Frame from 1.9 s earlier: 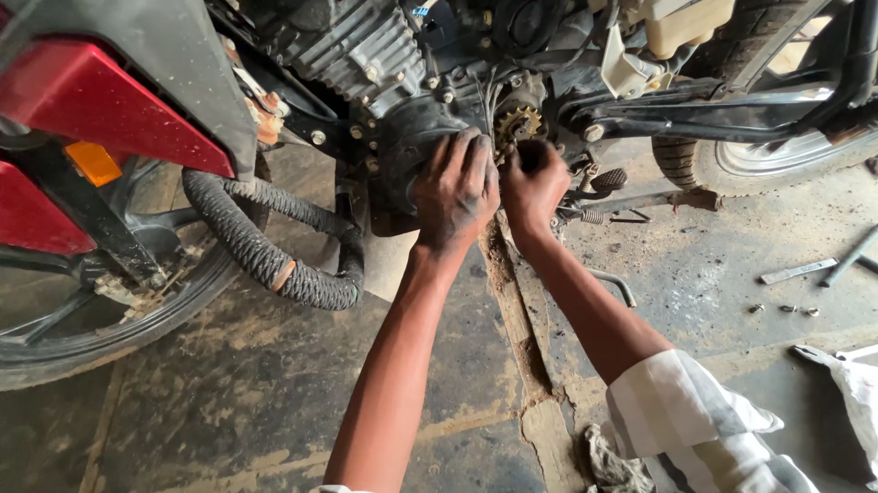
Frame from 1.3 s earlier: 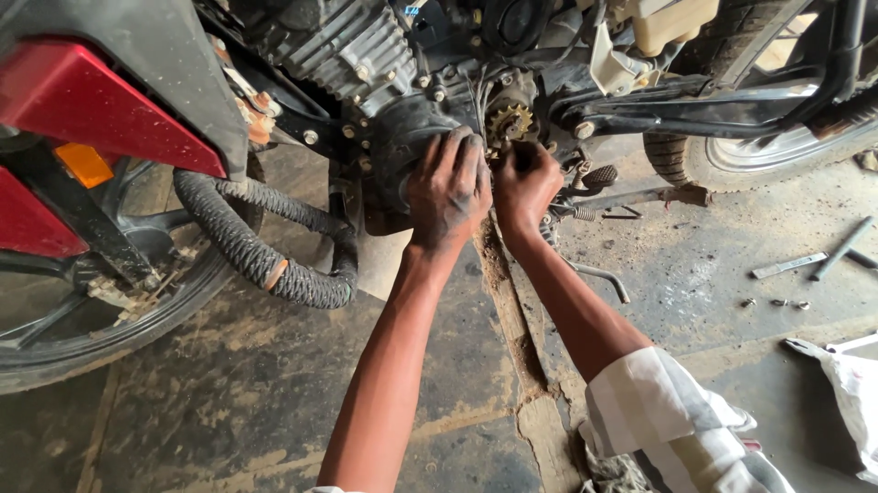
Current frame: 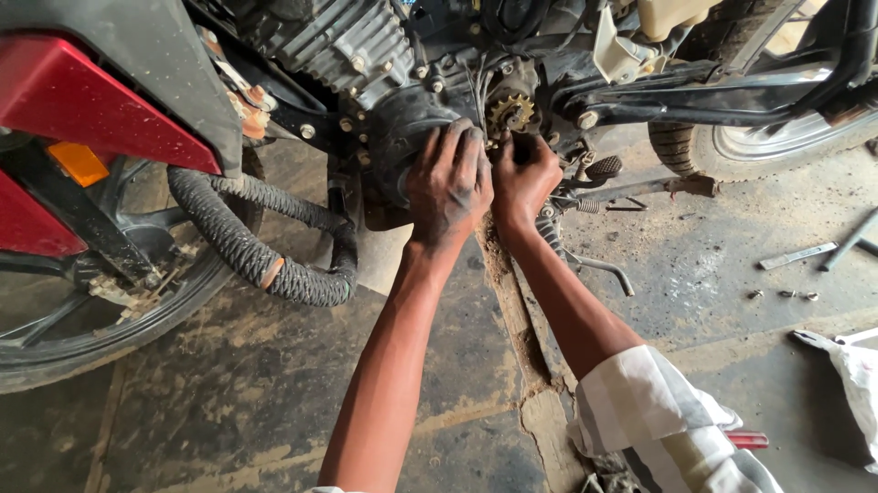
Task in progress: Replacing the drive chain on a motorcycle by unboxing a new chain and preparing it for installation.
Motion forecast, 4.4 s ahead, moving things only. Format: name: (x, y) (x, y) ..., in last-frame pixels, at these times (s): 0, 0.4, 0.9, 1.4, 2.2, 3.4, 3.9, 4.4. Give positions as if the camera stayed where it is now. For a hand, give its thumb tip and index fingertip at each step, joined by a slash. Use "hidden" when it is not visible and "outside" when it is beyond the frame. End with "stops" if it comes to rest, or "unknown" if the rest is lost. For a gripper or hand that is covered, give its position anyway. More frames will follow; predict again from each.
left hand: (480, 141)/(476, 128) (478, 147)/(474, 129) (478, 148)/(475, 128) (441, 233)/(423, 220) (428, 243)/(443, 250) (438, 246)/(445, 269) (390, 252)/(415, 269) (365, 267)/(386, 280)
right hand: (509, 135)/(514, 139) (514, 134)/(513, 136) (509, 127)/(511, 134) (506, 130)/(503, 150) (509, 137)/(515, 150) (498, 137)/(505, 142) (499, 134)/(503, 152) (503, 160)/(507, 146)

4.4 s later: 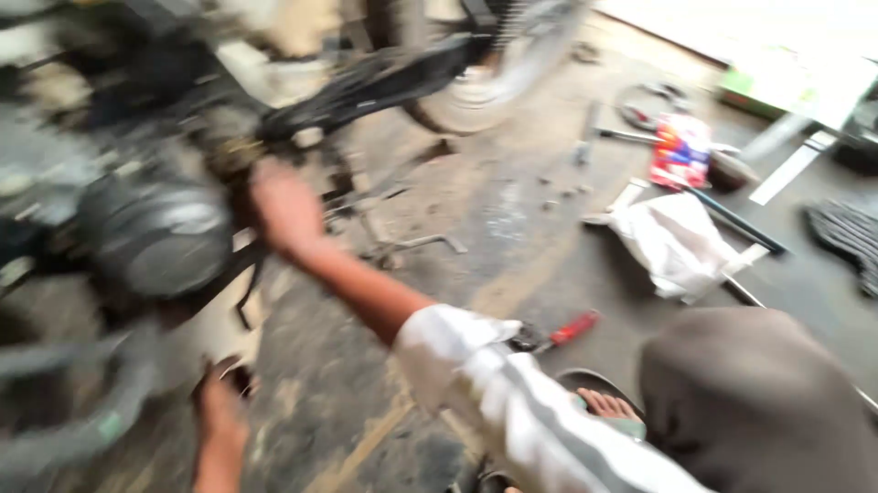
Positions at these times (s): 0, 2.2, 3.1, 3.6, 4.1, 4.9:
long steel T-handle socket wrench: (748, 294) (355, 298) (413, 273) (334, 293) (336, 286) (288, 324)
left hand: (208, 360)/(240, 358) (348, 255)/(369, 242) (336, 239)/(360, 227) (324, 235)/(350, 230) (327, 229)/(341, 234) (333, 228)/(342, 226)

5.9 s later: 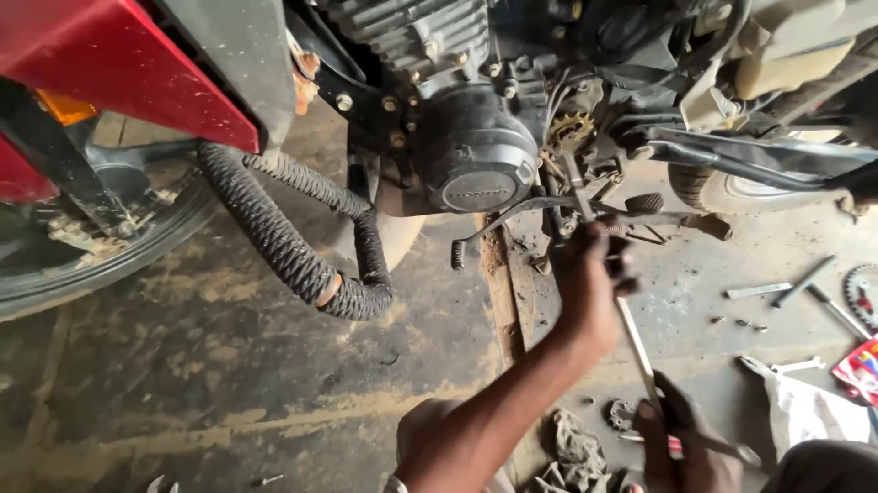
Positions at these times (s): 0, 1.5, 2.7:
long steel T-handle socket wrench: (621, 304) (590, 296) (591, 311)
left hand: (600, 231)/(624, 227) (577, 223)/(585, 225) (561, 220)/(582, 205)
right hand: (651, 411)/(666, 382) (674, 442)/(655, 425) (659, 389)/(627, 352)

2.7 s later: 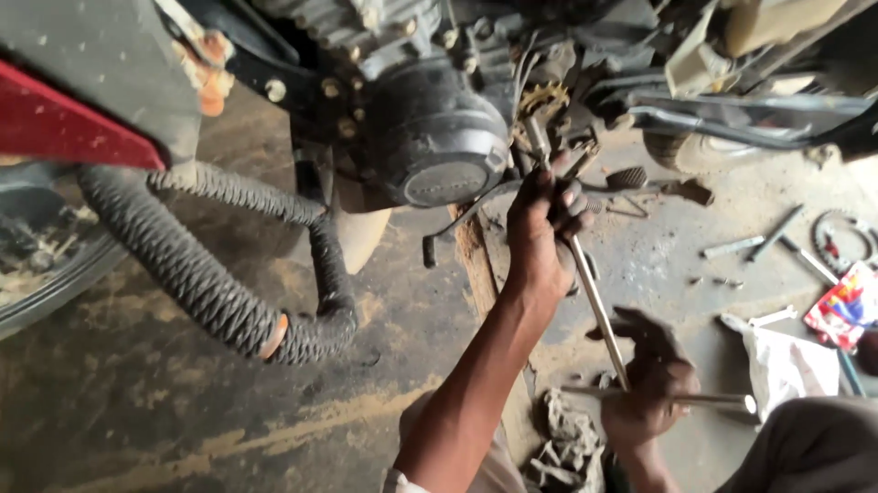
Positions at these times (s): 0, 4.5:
long steel T-handle socket wrench: (584, 274) (616, 274)
left hand: (547, 173)/(570, 154) (782, 443)/(779, 389)
right hand: (662, 359)/(624, 315) (628, 406)/(621, 375)

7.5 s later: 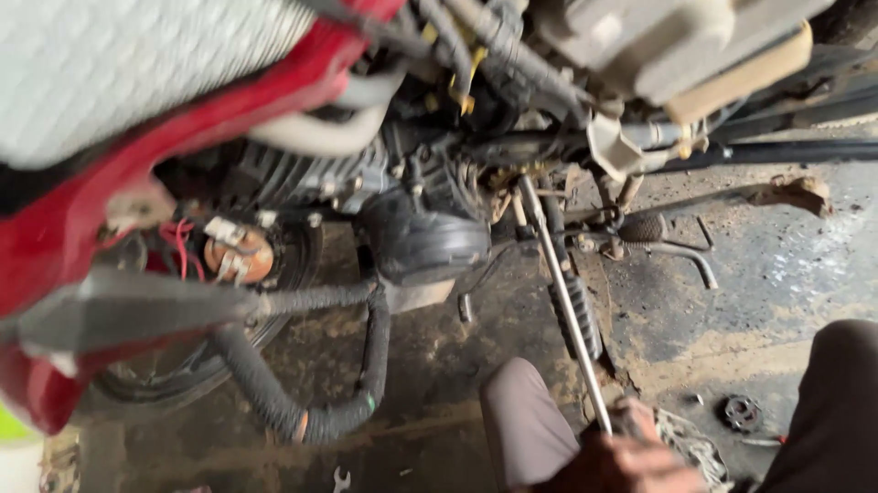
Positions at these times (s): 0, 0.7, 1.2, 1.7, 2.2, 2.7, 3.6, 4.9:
long steel T-handle socket wrench: (569, 318) (566, 322) (578, 318) (573, 300) (578, 303) (585, 297) (556, 341) (558, 301)
left hand: outside (583, 482)/(589, 407) outside/(593, 460) (608, 469)/(640, 436) (604, 464)/(637, 444) (600, 448)/(632, 426) outside/(569, 401) (598, 466)/(617, 429)

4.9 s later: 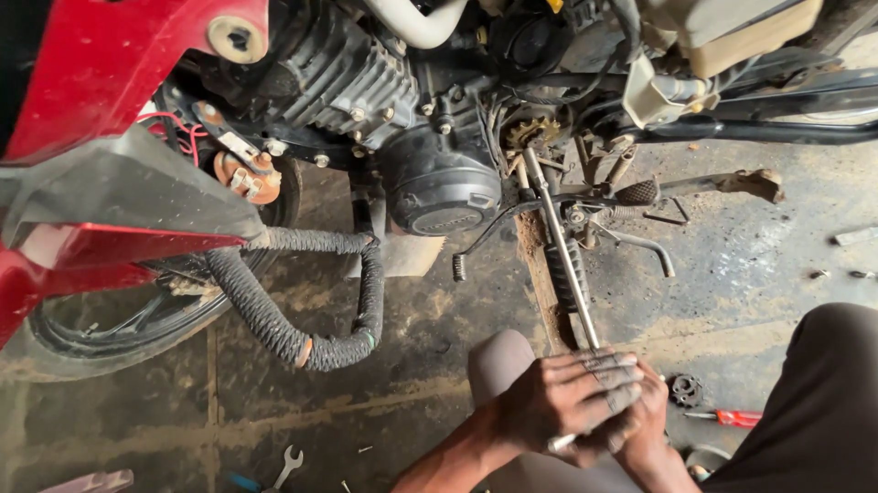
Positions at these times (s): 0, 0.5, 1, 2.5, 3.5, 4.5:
long steel T-handle socket wrench: (571, 278) (562, 256) (567, 246) (561, 276) (553, 260) (594, 292)
left hand: (617, 423)/(636, 388) (608, 401)/(614, 387) (634, 409)/(626, 380) (576, 401)/(598, 364) (569, 402)/(596, 365) (600, 437)/(597, 351)

